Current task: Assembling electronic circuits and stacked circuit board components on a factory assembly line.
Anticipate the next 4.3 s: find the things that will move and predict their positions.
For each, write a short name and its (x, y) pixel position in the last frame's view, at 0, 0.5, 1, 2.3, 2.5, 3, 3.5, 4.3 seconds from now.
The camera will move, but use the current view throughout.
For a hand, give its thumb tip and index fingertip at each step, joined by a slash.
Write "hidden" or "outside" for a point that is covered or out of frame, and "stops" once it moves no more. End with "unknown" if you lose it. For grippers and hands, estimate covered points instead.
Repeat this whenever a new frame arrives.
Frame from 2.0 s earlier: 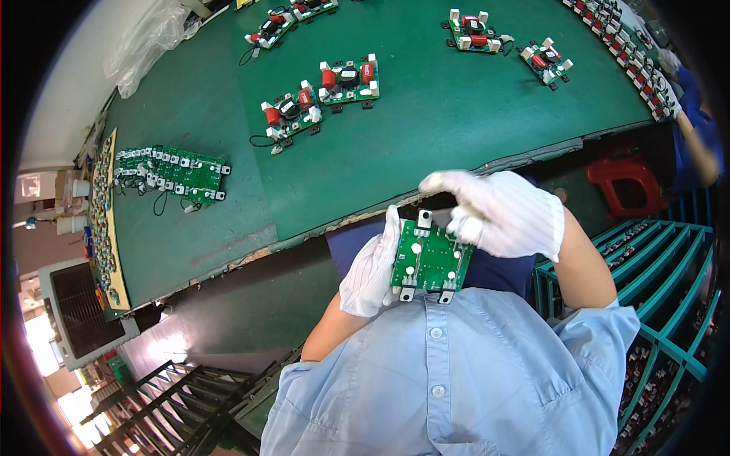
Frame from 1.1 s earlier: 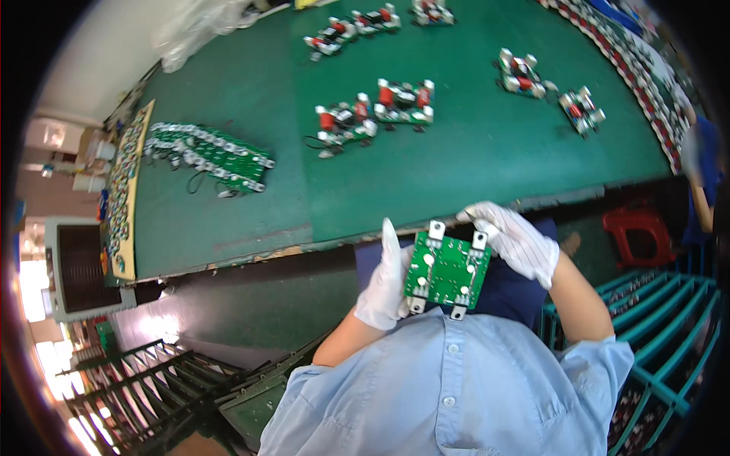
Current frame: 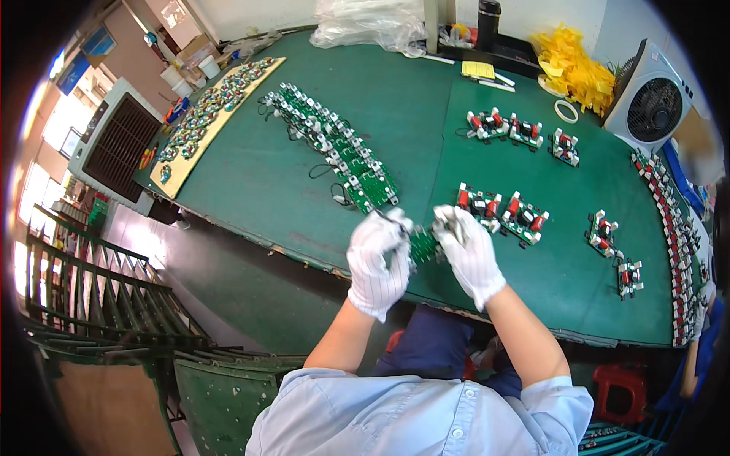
green circuit board: (422, 243) (387, 208) (389, 205) stops
white utility knife: (445, 223) (404, 179) (409, 178) (572, 281) stops
circuit board with red capacitors: (478, 206) (478, 206) (478, 206) (480, 172) (466, 157) (461, 142) (467, 146) (467, 146)
circuit board with red capacitors: (525, 218) (525, 218) (525, 218) (529, 202) (513, 182) (506, 153) (518, 155) (518, 155)
circuit board with red capacitors: (602, 234) (602, 234) (602, 234) (602, 234) (583, 214) (545, 174) stops
circuit board with red capacitors: (630, 277) (630, 277) (630, 277) (616, 253) (601, 232) (564, 191) stops
left hand: (401, 240)/(399, 237) (370, 216)/(357, 206) (368, 216)/(360, 212) (515, 218)/(507, 175) (501, 198)/(498, 160) (466, 164)/(471, 134) (442, 254)/(446, 227) (439, 261)/(430, 236)
right hand: (440, 235)/(439, 214) (402, 190)/(404, 180) (405, 191)/(409, 177) (596, 258)/(621, 246) (578, 239)/(604, 222) (558, 199)/(571, 185) (609, 273)/(627, 256) (595, 295)/(608, 271)

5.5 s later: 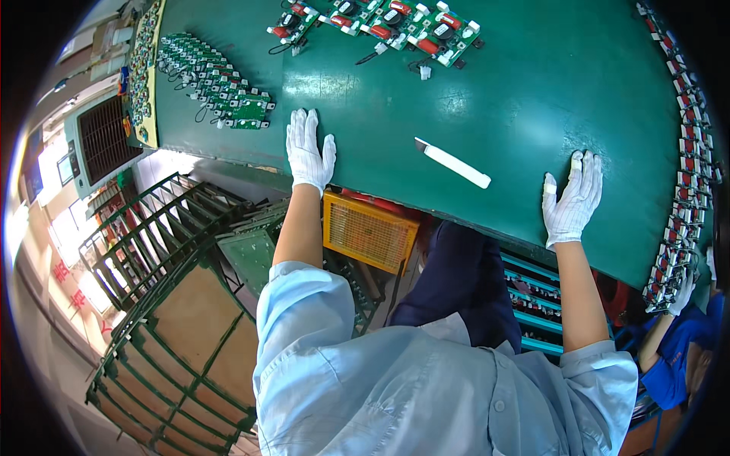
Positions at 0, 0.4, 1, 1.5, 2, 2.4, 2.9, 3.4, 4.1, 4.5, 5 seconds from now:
stack of circuit boards: (671, 277) (671, 277) (671, 277) (671, 277) (671, 277) (659, 269) (657, 263) (657, 267) (655, 273) (658, 305) (576, 326)
left hand: (329, 136)/(313, 111) (333, 127)/(320, 103) (307, 130)/(285, 111) (638, 222)/(651, 196) (664, 239)/(671, 218) (664, 228)/(660, 208) (653, 215)/(650, 200) (655, 222)/(653, 207) (640, 221)/(644, 200) (637, 258)/(650, 229) (527, 302)/(544, 259)
right hand: (551, 174)/(579, 150) (557, 178)/(583, 159) (517, 165)/(548, 138) (553, 267)/(570, 245) (625, 290)/(634, 287) (629, 271)/(630, 264) (637, 265)/(634, 263) (637, 265)/(636, 256) (642, 279)/(643, 270) (634, 309)/(635, 292) (567, 306)/(563, 289)

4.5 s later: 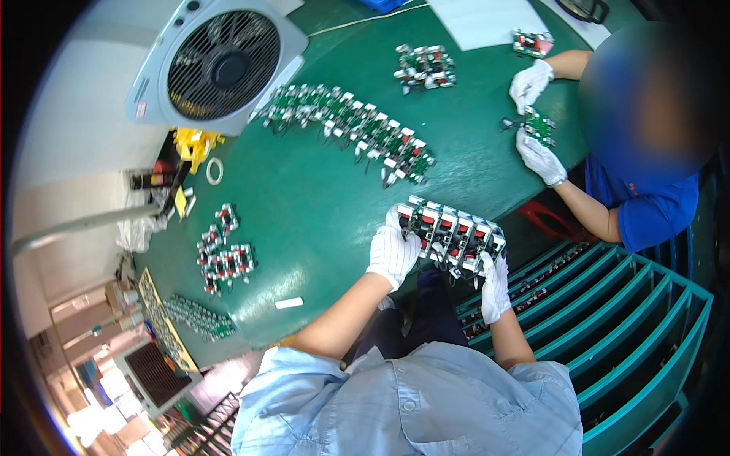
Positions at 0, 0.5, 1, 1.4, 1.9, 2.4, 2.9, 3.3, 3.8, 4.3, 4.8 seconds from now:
stack of circuit boards: (451, 236) (339, 323) (296, 409) (308, 426) (292, 424) (292, 414) (292, 412) (289, 414) (286, 415) stops
left hand: (409, 236)/(399, 209) (312, 339)/(291, 317) (297, 419)/(286, 410) (316, 434)/(307, 429) (301, 429)/(298, 426) (296, 419)/(293, 416) (292, 416)/(289, 414) (285, 418)/(277, 421) (284, 417)/(289, 415) (282, 422)/(285, 420) (280, 427)/(286, 423)
right hand: (484, 251)/(483, 237) (392, 318)/(393, 309) (322, 393)/(326, 380) (318, 415)/(311, 397) (293, 419)/(285, 409) (293, 414)/(289, 398) stops

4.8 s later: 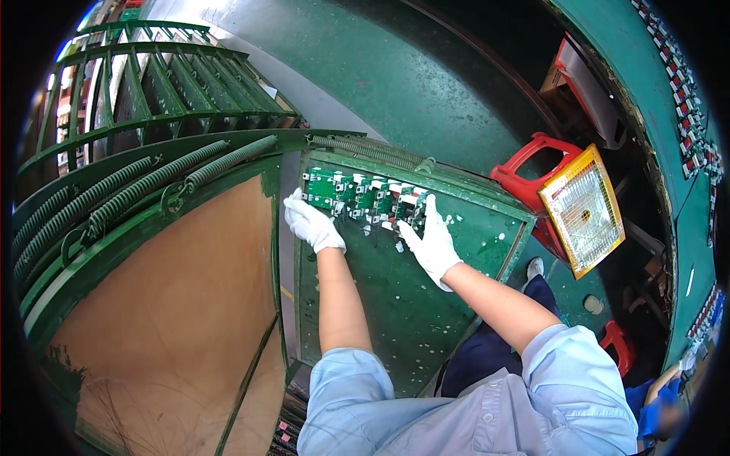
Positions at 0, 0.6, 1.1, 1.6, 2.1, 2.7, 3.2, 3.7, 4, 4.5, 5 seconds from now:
left hand: (289, 195)/(294, 192) (353, 248)/(336, 240) (391, 220)/(379, 217) (440, 250)/(425, 236) (566, 282)/(551, 274) (603, 257)/(589, 252) (594, 281)/(580, 278) (620, 250)/(604, 248) (635, 252)/(620, 259) (695, 276)/(685, 269) (702, 309)/(700, 297)
right hand: (402, 227)/(435, 198) (440, 249)/(457, 220) (543, 298)/(550, 286) (574, 343)/(572, 337) (590, 328)/(587, 325) (643, 285)/(640, 293) (649, 285)/(651, 285) (645, 279)/(647, 275) (649, 301)/(650, 297) (656, 316)/(655, 313) (682, 315)/(671, 314)

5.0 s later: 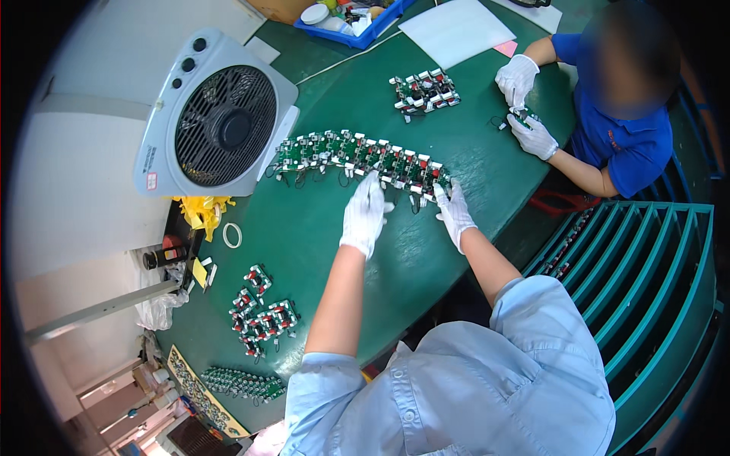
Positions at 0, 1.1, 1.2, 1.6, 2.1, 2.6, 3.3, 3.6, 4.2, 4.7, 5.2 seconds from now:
stack of circuit boards: (415, 174) (428, 189) (426, 197) (367, 330) outside outside (353, 448) (353, 446) (353, 446) (347, 455) (352, 450)
left hand: (375, 185)/(371, 178) (407, 197)/(403, 192) (408, 211)/(402, 204) (378, 333)/(367, 328) (378, 451)/(372, 452) outside (362, 445)/(363, 444) (364, 441)/(362, 441) (371, 442)/(367, 441) (376, 448)/(379, 442) (370, 444)/(376, 434)
right hand: (430, 185)/(449, 178) (437, 205)/(451, 183) (440, 216)/(453, 187) (407, 315)/(404, 277) (389, 396)/(368, 393) (377, 452)/(356, 441) (369, 440)/(361, 423) (368, 438)/(362, 418) (364, 435)/(361, 415) (362, 441)/(350, 433) (364, 437)/(352, 427)

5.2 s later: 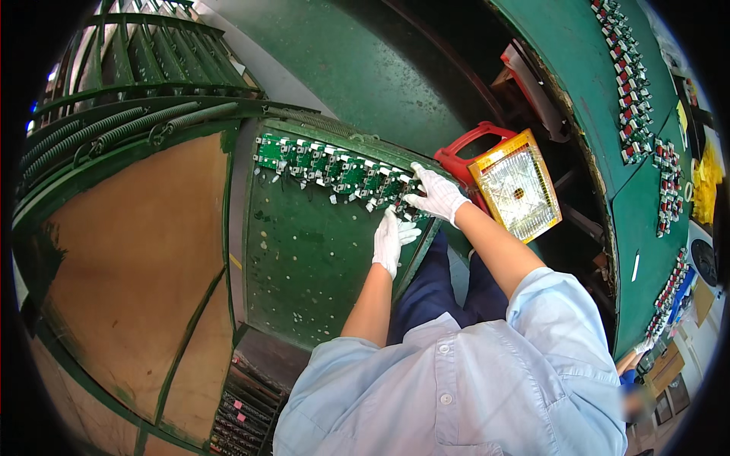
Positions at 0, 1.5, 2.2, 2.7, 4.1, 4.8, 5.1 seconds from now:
left hand: (386, 210)/(393, 209) (539, 264)/(524, 255) (612, 264)/(601, 257) (633, 257)/(624, 247) (657, 267)/(658, 258) (656, 273)/(657, 267) (650, 285)/(651, 277)
right hand: (408, 197)/(416, 165) (529, 329)/(524, 324) (579, 292)/(571, 288) (612, 297)/(609, 293) (649, 292)/(643, 289) (648, 292)/(644, 292) (640, 302)/(636, 298)

